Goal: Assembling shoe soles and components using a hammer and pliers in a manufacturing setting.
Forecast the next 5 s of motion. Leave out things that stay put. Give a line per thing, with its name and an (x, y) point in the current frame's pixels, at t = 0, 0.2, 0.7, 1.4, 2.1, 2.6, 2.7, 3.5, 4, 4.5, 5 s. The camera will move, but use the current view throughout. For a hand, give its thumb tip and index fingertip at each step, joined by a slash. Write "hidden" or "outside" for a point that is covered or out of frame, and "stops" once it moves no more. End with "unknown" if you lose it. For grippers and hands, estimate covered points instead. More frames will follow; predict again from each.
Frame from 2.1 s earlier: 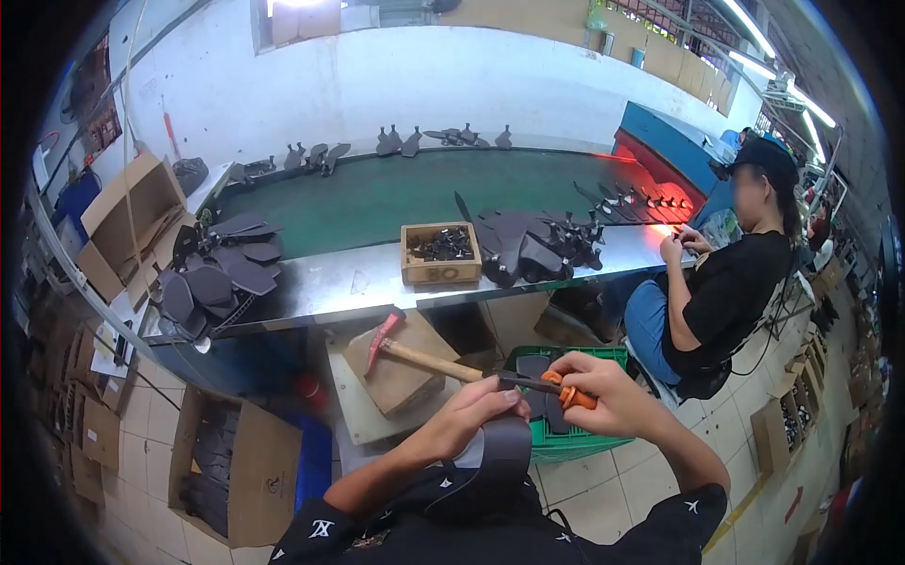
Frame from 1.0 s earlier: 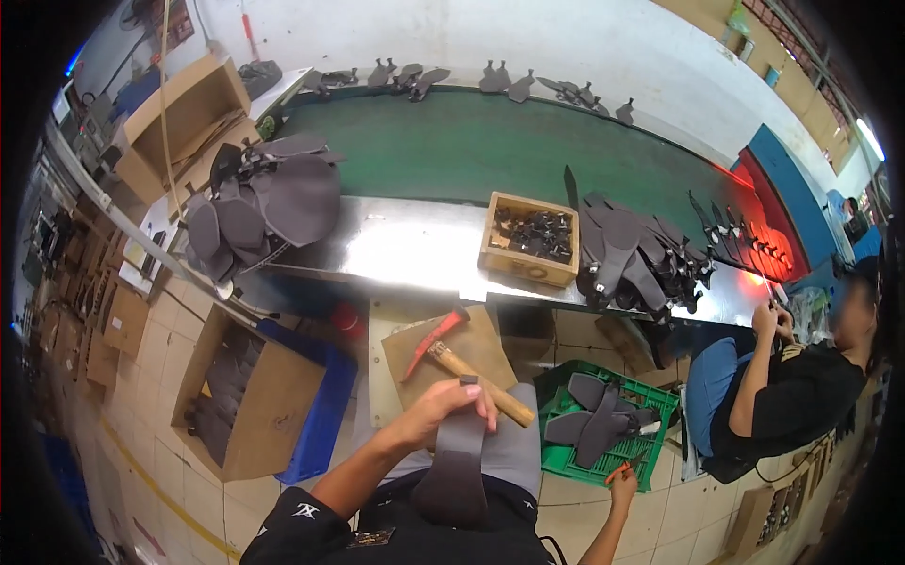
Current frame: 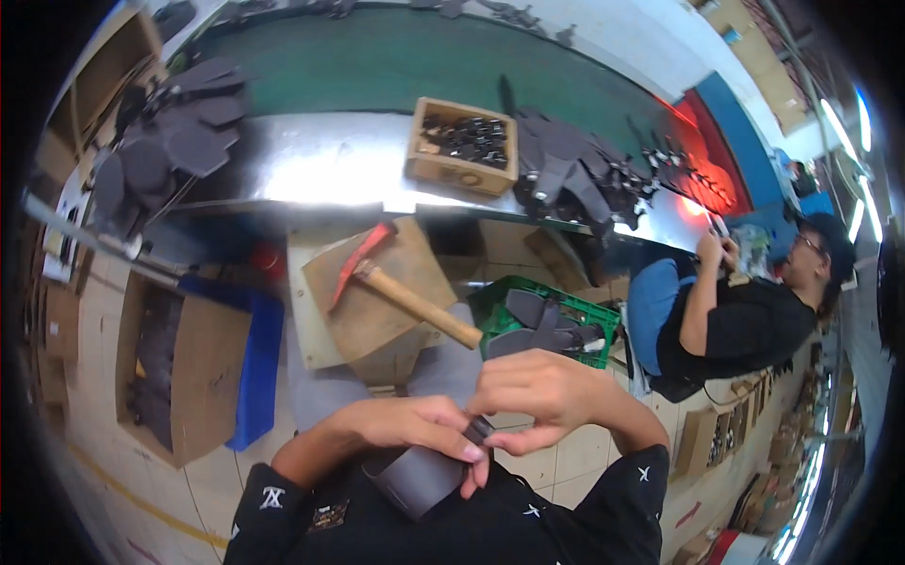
orange-handled pliers: (568, 386) (565, 384) (562, 381) (585, 366) (531, 388) (532, 390) (532, 391) (590, 405) (530, 404) (480, 401) (480, 401)
dark gray heeled shoe sole: (428, 470) (433, 442) (443, 424) (459, 434) (464, 443) (457, 439) (456, 440) (459, 444) (398, 438) (368, 436) (243, 348)
left hand: (480, 458)/(475, 486) (472, 404)/(472, 431) (488, 382)/(486, 405) (501, 384)/(498, 401) (499, 393)/(497, 411) (488, 388)/(487, 408) (487, 387)/(485, 407) (490, 390)/(480, 419) (411, 365)/(420, 399) (388, 334)/(385, 362) (238, 324)/(241, 300)
right hand: (491, 440)/(477, 415) (541, 354)/(543, 342) (550, 385)/(563, 389) (597, 388)/(582, 383) (565, 419)/(545, 396) (567, 415)/(535, 399) (566, 416)/(535, 399) (582, 403)/(581, 409) (566, 388)/(570, 386) (461, 471)/(453, 474) (451, 431)/(448, 433)

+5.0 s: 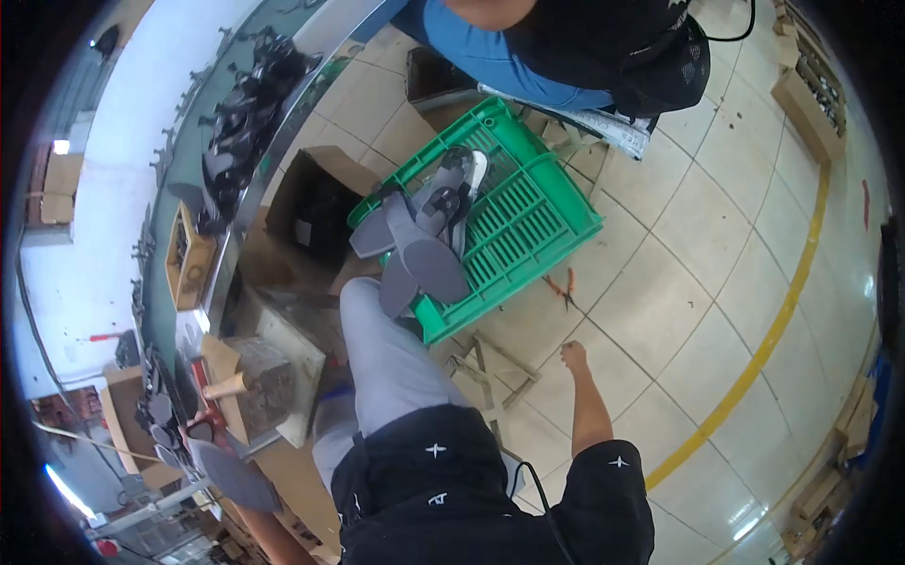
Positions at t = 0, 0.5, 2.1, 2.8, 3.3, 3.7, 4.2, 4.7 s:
orange-handled pliers: (564, 291) (564, 291) (570, 290) (603, 219) (509, 190) stops
dark gray heeled shoe sole: (229, 475) (537, 268) (521, 321) (536, 294) (220, 506) (186, 532) (178, 528) (189, 554)
left hand: (210, 468)/(208, 455) (565, 224)/(561, 236) (552, 256)/(554, 243) (533, 272)/(538, 266) (249, 444)/(270, 433) (200, 500)/(220, 508) (200, 506)/(218, 507) (231, 534)/(229, 516)
right hand: (561, 345)/(561, 348) (536, 324)/(538, 327) (537, 362)/(537, 358) (619, 267)/(622, 241) (291, 309)/(300, 285) (190, 479)/(214, 468) (174, 484)/(206, 490) (212, 526)/(206, 516)

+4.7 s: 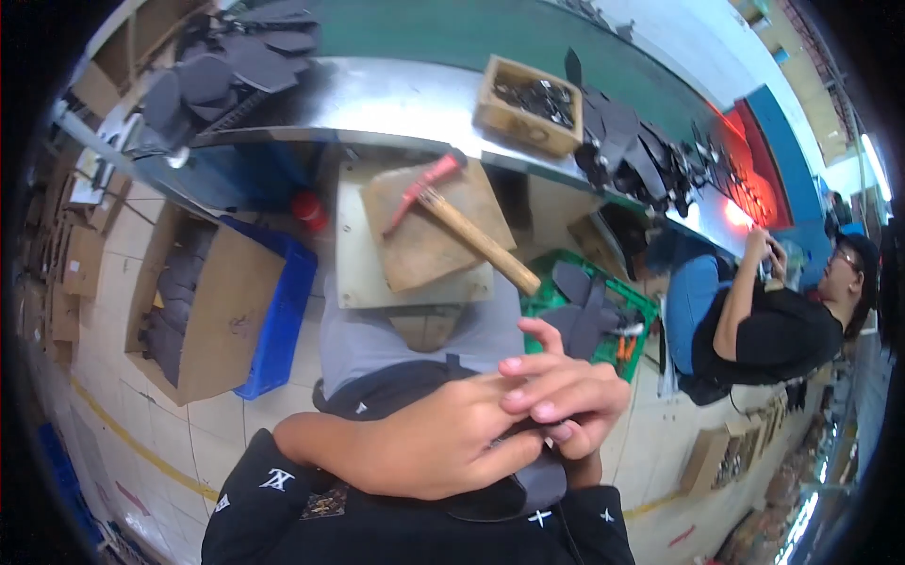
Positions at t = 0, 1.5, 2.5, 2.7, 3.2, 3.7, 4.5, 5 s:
red-headed hammer with wooden handle: (462, 226) (462, 226) (462, 226) (481, 249) (598, 297) (618, 313) (633, 244) (523, 177)
dark gray heeled shoe sole: (532, 480) (290, 40) stops
dark gray heeled shoe sole: (655, 167) (645, 171) (389, 215) (381, 255) (460, 252) (482, 219) (482, 219) (440, 263)
small black heel tip: hidden hidden hidden hidden hidden hidden (563, 223) (474, 179)
left hand: (536, 446)/(556, 422) (368, 68)/(371, 56) (429, 197)/(392, 111) (438, 223)/(421, 145) (443, 200)/(429, 148) (510, 122)/(504, 110) (536, 233)/(547, 231) (447, 192)/(444, 171)
right hand: (550, 429)/(529, 405) (647, 206)/(666, 214) (464, 250)/(527, 168) (473, 269)/(512, 226) (568, 285)/(563, 273) (598, 297)/(586, 286) (576, 236)/(567, 217) (485, 191)/(486, 179)

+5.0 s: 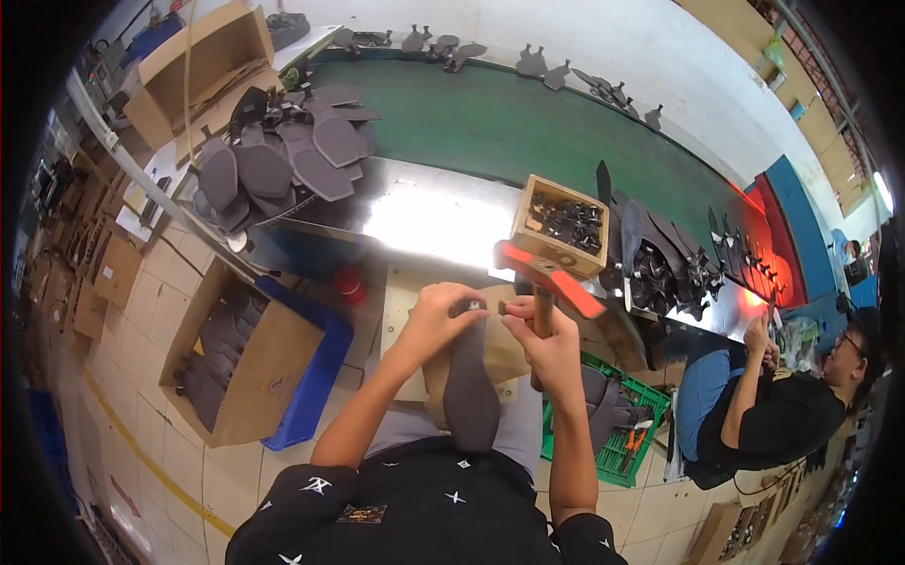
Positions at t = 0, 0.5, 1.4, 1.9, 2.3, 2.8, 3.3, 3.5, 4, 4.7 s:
orange-handled pliers: (633, 444) (633, 444) (633, 444) (633, 444) (633, 444) (635, 442) (636, 440) (624, 440) (615, 447) (518, 459)
red-headed hammer with wooden handle: (544, 308) (493, 308) (556, 342) (511, 341) (514, 333) (491, 363) stops
dark gray heeled shoe sole: (468, 374) (473, 378) (471, 377) (473, 376) (460, 443) (447, 463) (466, 448) (484, 454) (502, 437) (513, 442)
small black heel tip: (502, 308) (476, 306) (476, 309) (478, 312) (479, 377) (473, 403) (494, 391) (517, 401) (534, 389) (544, 402)
left hand: (478, 311)/(476, 293) (472, 322)/(474, 299) (475, 327)/(470, 276) (471, 330)/(474, 294) (474, 399)/(473, 395) (474, 426)/(471, 433) (494, 408)/(493, 416) (517, 414)/(504, 425) (533, 406)/(523, 416) (541, 415)/(539, 425)
right hand: (511, 320)/(512, 307) (493, 316)/(488, 300) (530, 381)/(544, 343) (516, 377)/(522, 355) (519, 366)/(525, 323) (587, 317)/(589, 317) (627, 443)/(631, 452) (612, 450)/(623, 451) (617, 463)/(629, 460) (508, 454)/(529, 449)

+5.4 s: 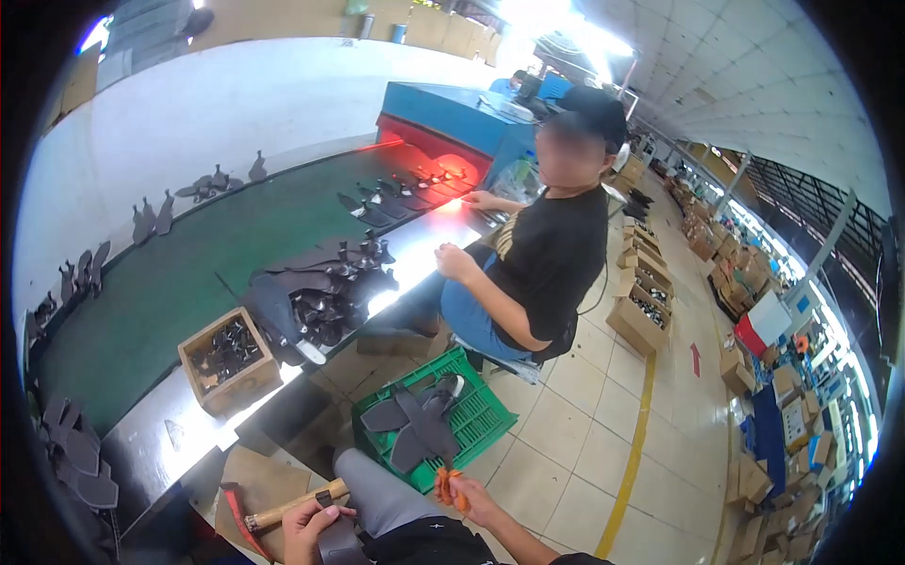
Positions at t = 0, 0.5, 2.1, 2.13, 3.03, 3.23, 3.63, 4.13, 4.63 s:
orange-handled pliers: (451, 483) (419, 485) (434, 488) (430, 484) (492, 426) (464, 435) hidden hidden hidden
dark gray heeled shoe sole: (339, 541) (374, 564) (394, 556) (389, 563) (369, 550) (361, 550) outside outside outside
small black heel tip: (324, 499) hidden (362, 502) (353, 499) (357, 488) (345, 492) hidden hidden hidden
left hand: (330, 508)/(343, 501) (363, 518)/(369, 515) (369, 513)/(362, 518) (363, 511)/(351, 516) (363, 500)/(384, 507) (353, 498)/(375, 508) (364, 490)/(391, 502) (339, 540)/(368, 546) (271, 543)/(245, 497)
right hand: (449, 478)/(436, 494) (445, 505)/(411, 498) (456, 500)/(455, 487) (455, 500)/(455, 487) (483, 432)/(488, 434) (469, 434)/(471, 432) (398, 425)/(370, 421) (336, 528)/(318, 530) (260, 473)/(251, 459)

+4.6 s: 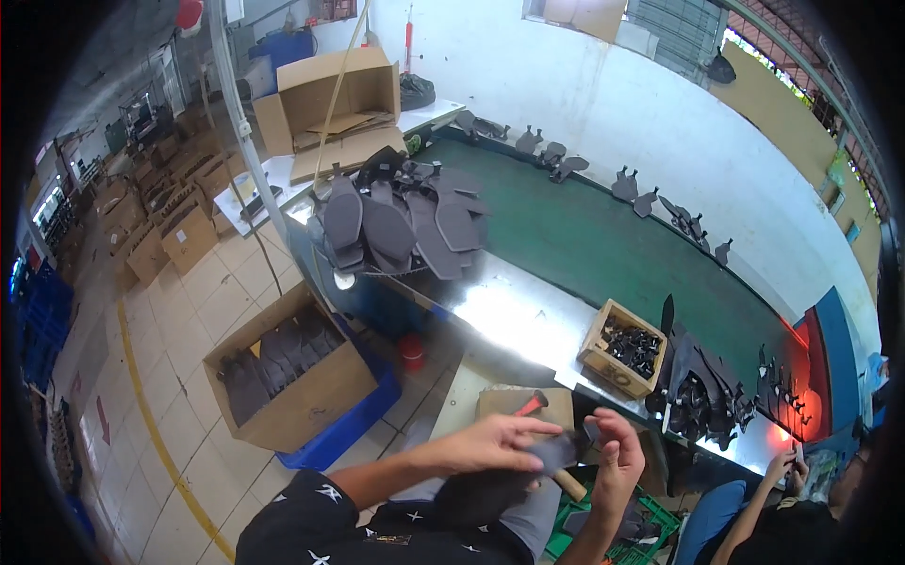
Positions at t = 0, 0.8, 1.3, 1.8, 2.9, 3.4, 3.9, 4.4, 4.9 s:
red-headed hammer with wooden handle: (544, 438) (544, 438) (544, 438) (544, 438) (602, 446) (569, 429) (624, 506) (636, 545) (654, 488)
dark gray heeled shoe sole: (506, 480) (431, 213) (457, 212) stops
dark gray heeled shoe sole: hidden (732, 367) (723, 371) (731, 362) (487, 438) (478, 416) (528, 437) (528, 449) (528, 449)
left hand: (539, 463)/(557, 424) (436, 199)/(420, 178) (513, 264)/(517, 237) (589, 368)/(609, 326) (495, 367)/(509, 368) (486, 344)/(498, 340) (562, 384)/(549, 353) (605, 337)/(603, 335) (629, 383)/(634, 372)
right hand: (611, 440)/(602, 422) (710, 433)/(711, 431) (725, 394)/(733, 393) (781, 362)/(783, 345) (572, 465)/(573, 464) (544, 450)/(546, 450) (598, 497)/(601, 489) (645, 524)/(637, 524) (649, 469)/(656, 449)

